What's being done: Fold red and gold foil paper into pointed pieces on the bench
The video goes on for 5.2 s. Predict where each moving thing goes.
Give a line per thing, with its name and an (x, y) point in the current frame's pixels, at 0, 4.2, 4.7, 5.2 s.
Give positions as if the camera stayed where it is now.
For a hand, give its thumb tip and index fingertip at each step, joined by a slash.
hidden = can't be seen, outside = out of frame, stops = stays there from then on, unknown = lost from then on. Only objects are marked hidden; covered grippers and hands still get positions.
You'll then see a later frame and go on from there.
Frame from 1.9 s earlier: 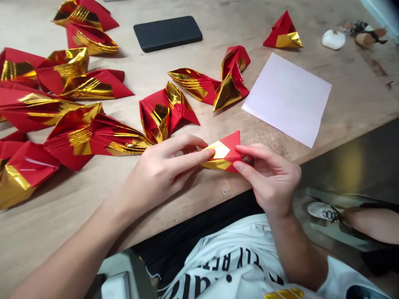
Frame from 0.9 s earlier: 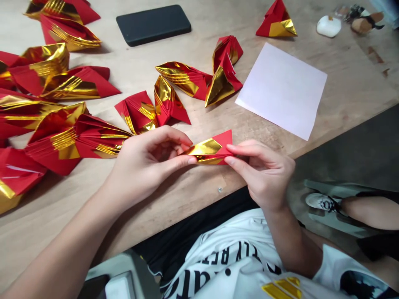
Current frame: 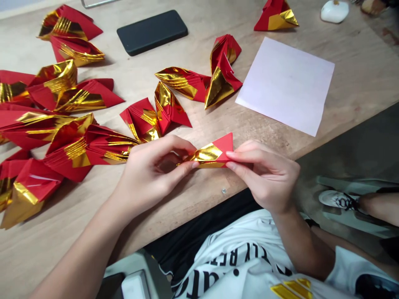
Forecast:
red and gold folded foil piece: (214, 153) (219, 179) (222, 183) (218, 166)
left hand: (197, 164)/(195, 157) (216, 175)/(210, 169) (213, 183)/(212, 175) (193, 167)/(210, 145)

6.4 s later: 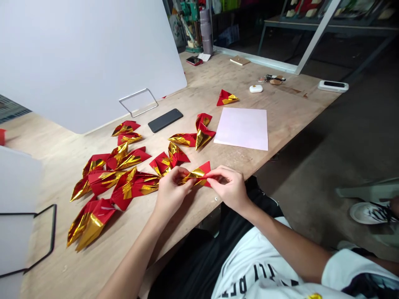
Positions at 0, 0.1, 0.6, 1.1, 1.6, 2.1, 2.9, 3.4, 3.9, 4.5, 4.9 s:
red and gold folded foil piece: (199, 175) (199, 175) (198, 178) (200, 188) (202, 186) (201, 189) (201, 192) (202, 183) (200, 181) (200, 179) (202, 174)
left hand: (195, 179)/(190, 178) (194, 178)/(188, 178) (190, 181)/(188, 178) (190, 189)/(192, 187) (188, 192)/(195, 191) (192, 192)/(191, 195) (190, 193)/(190, 201) (192, 190)/(196, 171) (187, 185)/(195, 175) (191, 182)/(197, 172) (190, 181)/(193, 171)
right hand: (210, 179)/(205, 179) (210, 178)/(205, 178) (212, 183)/(206, 186) (214, 198)/(207, 197) (215, 192)/(211, 192) (213, 194)/(209, 198) (211, 198)/(207, 201) (218, 192)/(208, 195) (218, 188)/(208, 183) (218, 182)/(212, 184) (215, 177)/(213, 179)

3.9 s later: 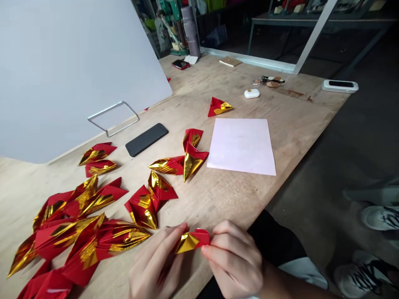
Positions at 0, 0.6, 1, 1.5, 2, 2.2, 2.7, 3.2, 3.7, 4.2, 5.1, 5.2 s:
red and gold folded foil piece: (191, 241) (191, 237) (194, 228) (194, 230) (194, 230) (193, 230) (202, 227) (249, 195) (247, 184) (242, 184) (241, 183) (246, 177)
red and gold triangular foil piece: (219, 107) (219, 107) (219, 107) (219, 107) (219, 107) (219, 107) (219, 107) (219, 107) (219, 107) (219, 107) (210, 101) (205, 95)
red and gold pointed foil piece: (194, 161) (194, 161) (194, 161) (194, 161) (199, 158) (200, 156) (201, 157) (209, 169) (208, 166) (199, 172) stops
left hand: (174, 244)/(184, 229) (180, 237)/(186, 224) (176, 244)/(179, 226) (190, 170)/(189, 153) (200, 160)/(198, 155) (201, 157)/(197, 156) (203, 163)/(201, 168) (207, 176)/(211, 155) (215, 168)/(208, 151) (208, 145)/(203, 136) (201, 105)/(206, 103) (190, 102)/(197, 97)
right hand: (217, 251)/(201, 254) (216, 241)/(208, 253) (212, 225)/(209, 231) (213, 228)/(210, 232) (216, 231)/(211, 236) (216, 230)/(213, 238) (224, 230)/(223, 241) (268, 208)/(272, 211) (262, 194)/(263, 195) (257, 196)/(255, 196) (258, 186)/(253, 185) (262, 176)/(256, 175)

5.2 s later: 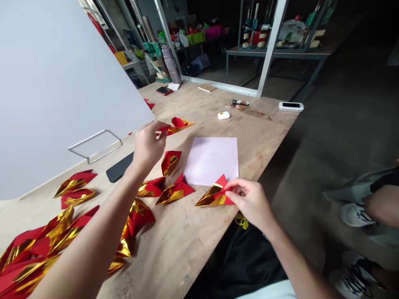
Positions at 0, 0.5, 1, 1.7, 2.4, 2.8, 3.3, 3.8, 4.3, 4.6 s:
red and gold folded foil piece: (215, 194) (212, 169) (207, 169) stops
red and gold triangular foil piece: (177, 125) (98, 163) (47, 199) (33, 217) (57, 201) (37, 200) (53, 210) (47, 215) (3, 228) outside
left hand: (164, 133)/(171, 128) (75, 192)/(70, 186) outside outside/(6, 208) (30, 206)/(43, 183) unknown
right hand: (229, 192)/(224, 192) (218, 160)/(212, 161) (39, 162)/(5, 149) (30, 185)/(9, 181) (40, 181)/(11, 178) (27, 182)/outside (25, 180)/(1, 186) (27, 187)/(10, 196) (42, 202)/(38, 201) (26, 203)/(25, 206)

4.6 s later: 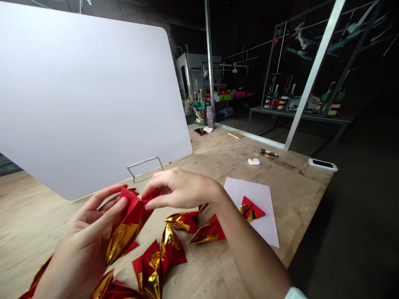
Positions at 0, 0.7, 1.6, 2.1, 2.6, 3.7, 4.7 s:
red and gold folded foil piece: (251, 211) (251, 211) (251, 211) (251, 211) (251, 211) (257, 211) (239, 253)
red and gold triangular foil piece: (127, 222) (134, 211) (134, 205) (125, 206) (259, 200) (309, 244) (261, 249)
left hand: (130, 197)/(122, 187) (143, 202)/(138, 186) (132, 206)/(130, 200) unknown
right hand: (145, 207)/(143, 209) (142, 201)/(137, 208) (142, 198)/(121, 206) (139, 197)/(127, 203) (274, 199)/(259, 197) (328, 246)/(314, 238) (278, 253)/(277, 244)

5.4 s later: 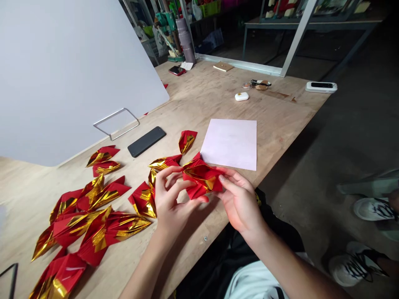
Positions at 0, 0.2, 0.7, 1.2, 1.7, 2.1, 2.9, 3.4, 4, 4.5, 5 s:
red and gold folded foil piece: (196, 188) (198, 191) (200, 190) (195, 188) (183, 206) (191, 208) (190, 208) (190, 206) (189, 206) (180, 207) (183, 209)
red and gold triangular foil piece: (206, 174) (206, 173) (207, 173) (204, 171) (210, 182) (208, 188) (212, 188) (209, 190) (210, 187) (200, 188) hidden
left hand: (205, 198)/(194, 186) (209, 201)/(200, 184) (198, 195)/(201, 184) (199, 196)/(192, 185) (194, 212)/(187, 203) (201, 211)/(193, 188) (197, 213)/(195, 191) (197, 210)/(197, 191) (195, 213)/(196, 203) (193, 214)/(186, 198) unknown
right hand: (219, 174)/(219, 169) (220, 174)/(220, 169) (219, 173)/(219, 170) (215, 176)/(215, 173) (223, 178)/(217, 175) (220, 183)/(213, 181) (225, 184)/(220, 181) (221, 185)/(215, 183) (222, 184)/(215, 183) (213, 193)/(203, 182) (189, 199)/(184, 196)

